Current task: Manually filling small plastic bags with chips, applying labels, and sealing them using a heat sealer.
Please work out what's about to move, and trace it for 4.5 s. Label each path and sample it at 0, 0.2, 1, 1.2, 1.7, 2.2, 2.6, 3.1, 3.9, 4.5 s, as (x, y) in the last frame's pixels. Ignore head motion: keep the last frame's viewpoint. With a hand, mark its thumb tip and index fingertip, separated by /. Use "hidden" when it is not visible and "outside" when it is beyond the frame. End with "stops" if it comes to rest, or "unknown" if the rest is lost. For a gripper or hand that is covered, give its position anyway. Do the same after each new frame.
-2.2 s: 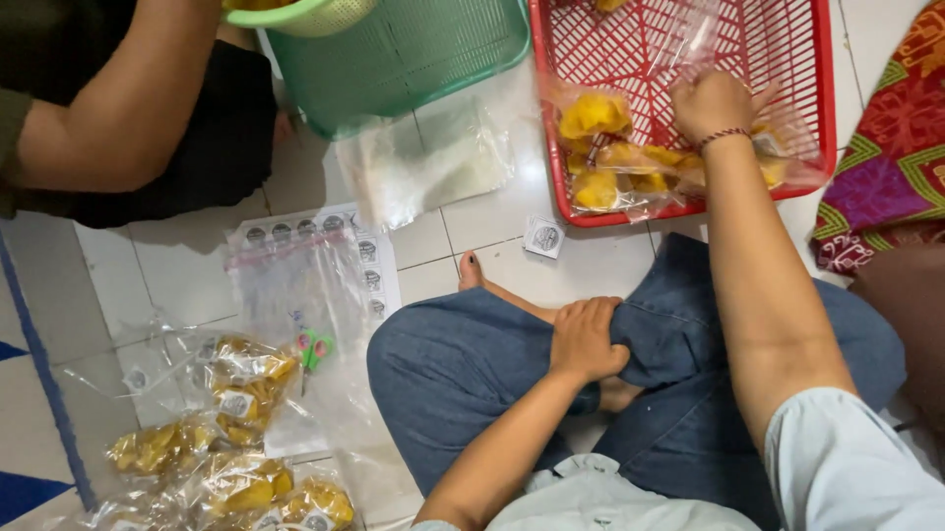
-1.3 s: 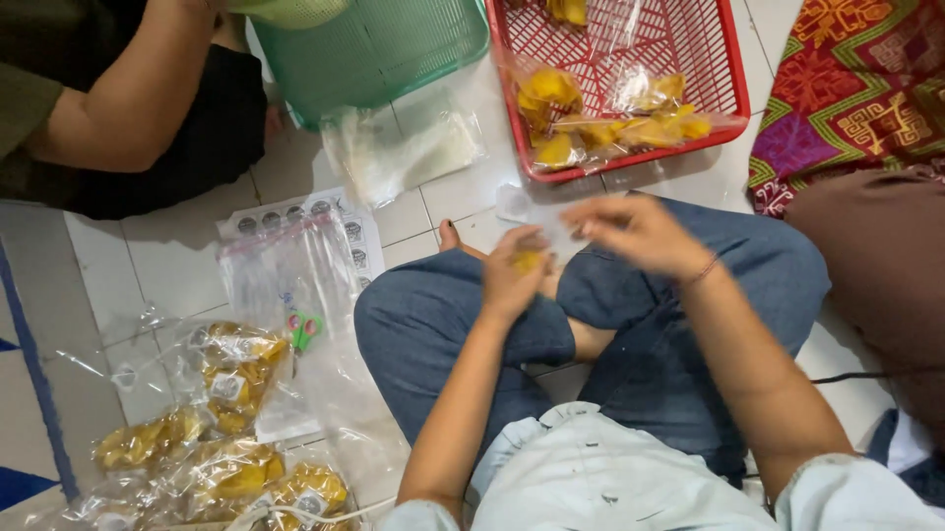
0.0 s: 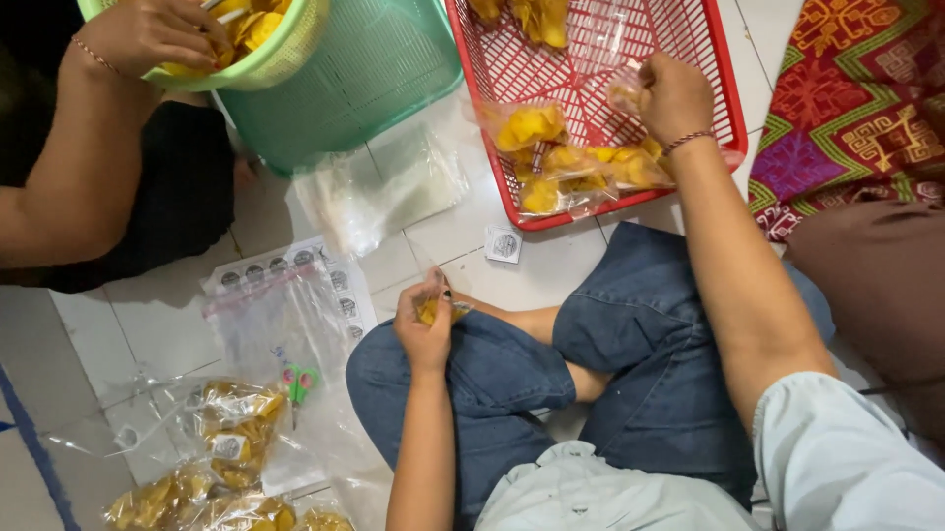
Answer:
small clear bag of yellow chips: (431, 305) (430, 307) (435, 310) (433, 312) (458, 341) (514, 451) (529, 515) outside outside outside
labeled clear bag of yellow chips: (629, 93) (657, 115) (677, 136) (680, 133) (688, 139) stops
left hand: (445, 298)/(433, 289) (445, 297)/(435, 288) (451, 304)/(441, 291) (450, 305)/(436, 291) (478, 337)/(463, 322) (537, 454)/(517, 419) (535, 512)/(519, 475) outside/(509, 530) outside/(493, 494) (470, 438)/(439, 400)
right hand: (640, 86)/(644, 83) (682, 104)/(671, 103) (674, 121)/(691, 108) (708, 130)/(705, 101) (630, 300)/(633, 277) (549, 430)/(545, 433) (585, 511)/(574, 489) outside outside outside

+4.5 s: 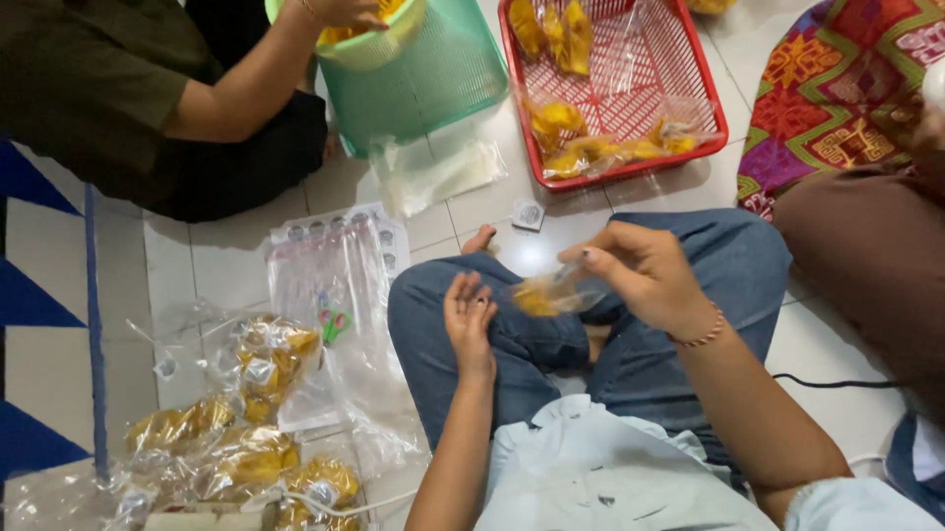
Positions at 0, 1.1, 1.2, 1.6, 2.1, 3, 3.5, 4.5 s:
small clear bag of yellow chips: (549, 294) (442, 220) (443, 220) (449, 215) (458, 216) (469, 239) (473, 241) (483, 249)
square white label with black logo: (527, 215) (527, 215) (527, 215) hidden hidden hidden (542, 253) (623, 192)
left hand: (486, 300)/(462, 276) (466, 221)/(431, 200) (469, 221)/(434, 199) (473, 221)/(441, 196) (479, 227)/(450, 200) (474, 245)/(458, 218) (476, 249)/(461, 222) (497, 270)/(487, 245)
right hand: (577, 255)/(575, 266) (512, 231)/(510, 220) (506, 234)/(501, 216) (499, 225)/(498, 215) (495, 225)/(504, 224) (528, 255)/(522, 250) (533, 264)/(533, 260) (610, 208)/(613, 190)

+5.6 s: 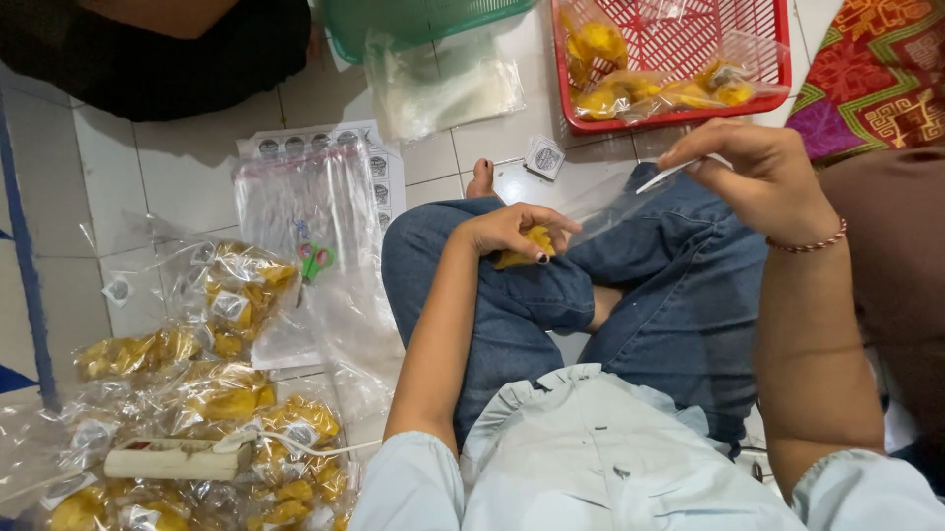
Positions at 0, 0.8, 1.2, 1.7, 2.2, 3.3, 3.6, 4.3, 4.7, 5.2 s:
small clear bag of yellow chips: (558, 232) (559, 233) (559, 234) (558, 231) (559, 234) (558, 186) (554, 186) (551, 182) (555, 180) (562, 179)
square white label with black logo: (676, 171) (671, 163) (660, 185) (639, 209) (607, 226) (614, 193) (594, 185) (580, 176) (587, 172) (595, 173)
left hand: (539, 263)/(575, 229) (535, 260)/(577, 224) (536, 261)/(578, 225) (533, 254)/(577, 221) (534, 250)/(573, 216) (532, 194)/(528, 170) (537, 190)/(530, 164) (537, 189)/(527, 164) (537, 186)/(528, 163) (546, 183)/(536, 158)
right hand: (689, 172)/(675, 161) (699, 150)/(685, 145) (691, 181)/(669, 188) (674, 209)/(653, 198) (652, 243)/(627, 222) (656, 202)/(644, 194) (636, 205)/(631, 184) (600, 194)/(611, 169) (613, 183)/(622, 166) (617, 178)/(622, 164)

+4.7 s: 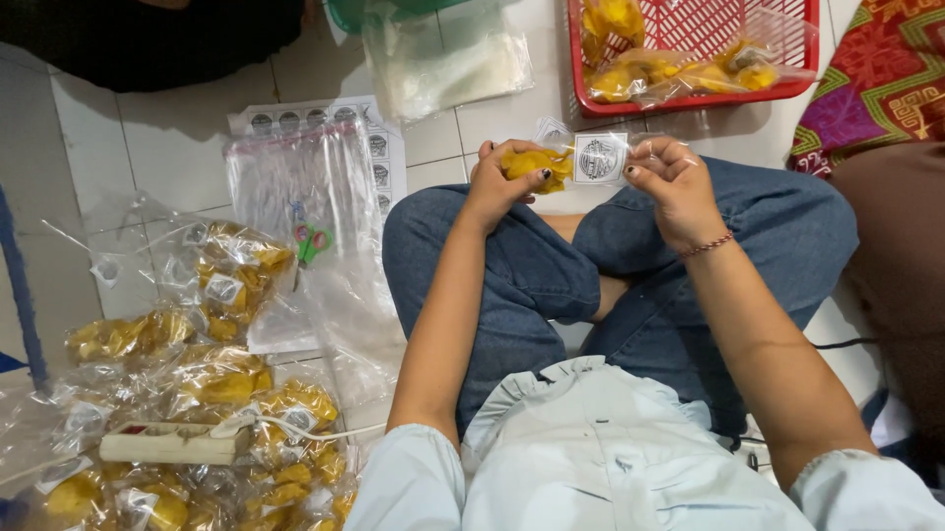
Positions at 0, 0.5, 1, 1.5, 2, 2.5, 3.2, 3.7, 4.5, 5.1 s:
small clear bag of yellow chips: (564, 165) (571, 165) (591, 155) (588, 155) (590, 156) (596, 162) (599, 158) (592, 165) stops
square white label with black logo: (598, 158) (607, 159) (622, 145) (618, 146) (613, 144) (615, 156) (618, 147) (613, 157) (613, 160) (604, 157)
left hand: (545, 171)/(537, 146) (555, 169)/(546, 141) (582, 170)/(570, 146) (588, 167)/(576, 142) (566, 151)/(565, 144) (578, 153)/(580, 146) (582, 156)/(581, 151) (570, 159)/(568, 158) (582, 160)/(583, 146) (568, 153)/(573, 149)
right hand: (625, 170)/(636, 152) (629, 165)/(635, 150) (642, 154)/(659, 144) (636, 157)/(645, 138) (646, 147)/(652, 121) (640, 147)/(650, 126) (640, 146)/(650, 112) (635, 146)/(640, 117) (628, 149)/(631, 122) (633, 146)/(646, 115)

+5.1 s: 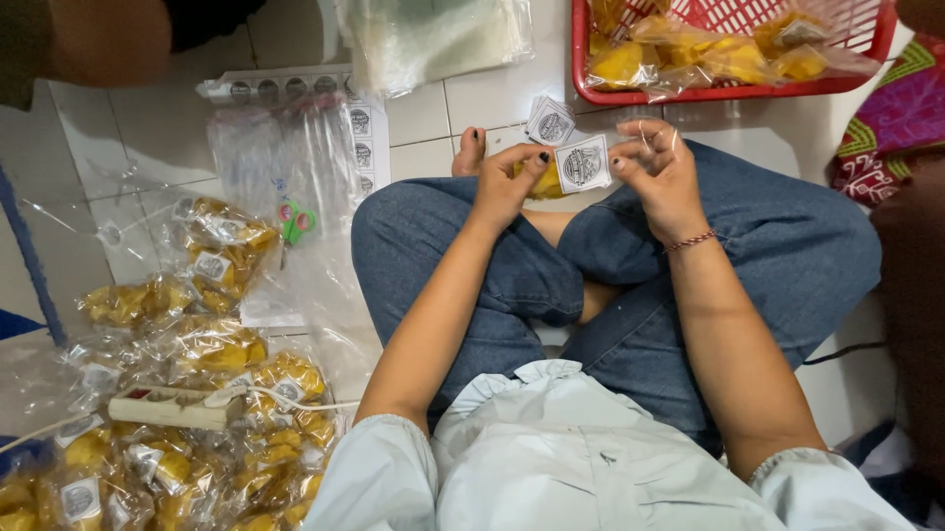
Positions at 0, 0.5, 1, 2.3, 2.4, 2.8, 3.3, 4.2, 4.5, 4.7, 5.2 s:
small clear bag of yellow chips: (564, 170) (564, 173) (564, 161) (572, 168) (572, 170) (570, 175) (571, 166) (540, 177) (530, 182) stops
square white label with black logo: (582, 165) (577, 172) (580, 159) (582, 166) (583, 167) (574, 175) (558, 170) (512, 166) (506, 167) stops
left hand: (545, 158)/(553, 152) (554, 163)/(563, 154) (557, 164)/(557, 139) (553, 166)/(564, 157) (554, 169)/(566, 159) (557, 167)/(569, 154) (546, 162)/(557, 146) (496, 152)/(512, 141) (492, 150)/(503, 143) (498, 158)/(501, 149) (490, 152)/(495, 160)
right hand: (610, 159)/(628, 124) (596, 173)/(618, 130) (615, 160)/(639, 126) (608, 166)/(636, 123) (602, 170)/(633, 123) (602, 169)/(623, 131) (620, 160)/(631, 127) (720, 178)/(699, 155) (672, 211)/(637, 207) (631, 229)/(637, 232) (676, 186)/(657, 194)

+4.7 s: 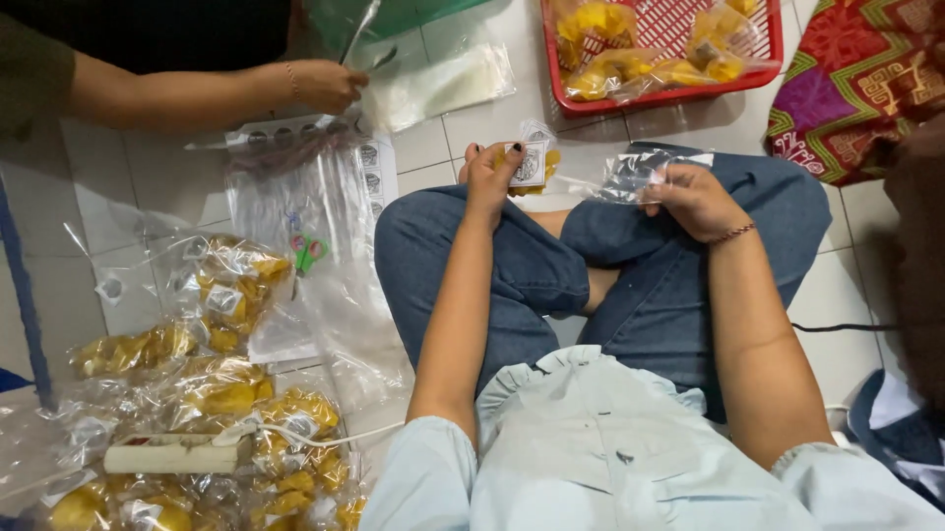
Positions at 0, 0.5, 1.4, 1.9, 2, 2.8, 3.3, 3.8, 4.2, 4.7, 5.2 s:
small clear bag of yellow chips: (558, 168) (551, 167) (583, 183) (587, 188) (587, 183) (582, 184) (575, 183) (578, 173) (581, 172) stops
left hand: (520, 150)/(518, 148) (510, 149)/(513, 158) (540, 166)/(543, 166) (563, 175)/(562, 168) (555, 165)/(554, 159) (555, 148)/(564, 130) (538, 151)/(551, 154) (542, 145)/(546, 129) (576, 167)/(571, 145) (568, 169)/(567, 152) (566, 160)/(566, 145)
right hand: (651, 190)/(655, 193) (679, 154)/(665, 163) (615, 170)/(611, 167) (599, 155)/(600, 157) (610, 146)/(609, 151) (621, 144)/(620, 136) (622, 140)/(618, 155) (594, 158)/(598, 152) (602, 144)/(608, 141) (597, 155)/(609, 140) (594, 162)/(617, 131)

